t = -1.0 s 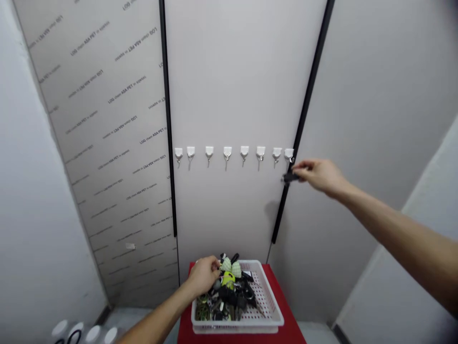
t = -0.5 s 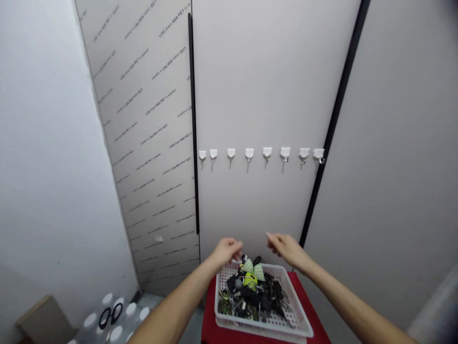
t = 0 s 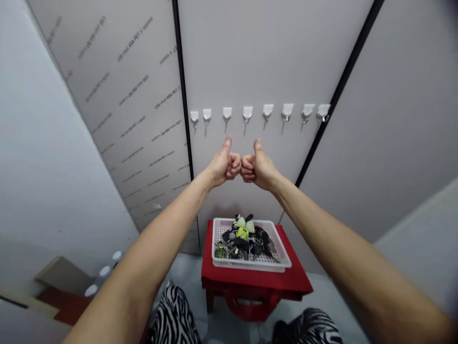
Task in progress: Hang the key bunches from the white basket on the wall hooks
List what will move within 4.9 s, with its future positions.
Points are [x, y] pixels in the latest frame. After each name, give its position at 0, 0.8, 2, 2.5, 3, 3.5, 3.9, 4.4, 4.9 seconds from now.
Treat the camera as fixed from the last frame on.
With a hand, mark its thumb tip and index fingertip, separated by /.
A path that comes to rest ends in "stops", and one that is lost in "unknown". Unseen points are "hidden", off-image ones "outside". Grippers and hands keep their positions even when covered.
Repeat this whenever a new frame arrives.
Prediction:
key bunch with green tag, pale green charms and black strap: [244, 228] [240, 230] [242, 214] [242, 219] [225, 207] [204, 178] [198, 170] stops
left hand: [228, 138]/[233, 166] [235, 232]/[237, 234] [229, 201]/[241, 214] [239, 205]/[236, 199] [233, 188]/[232, 183] [201, 149]/[201, 153] [196, 142]/[198, 144] [193, 162]/[192, 155] [230, 237]/[236, 228]
right hand: [259, 140]/[254, 167] [246, 231]/[243, 232] [246, 201]/[245, 202] [248, 215]/[246, 215] [235, 177]/[229, 177] [191, 138]/[194, 147] [190, 131]/[193, 139] [210, 167]/[211, 172] [241, 239]/[240, 240]

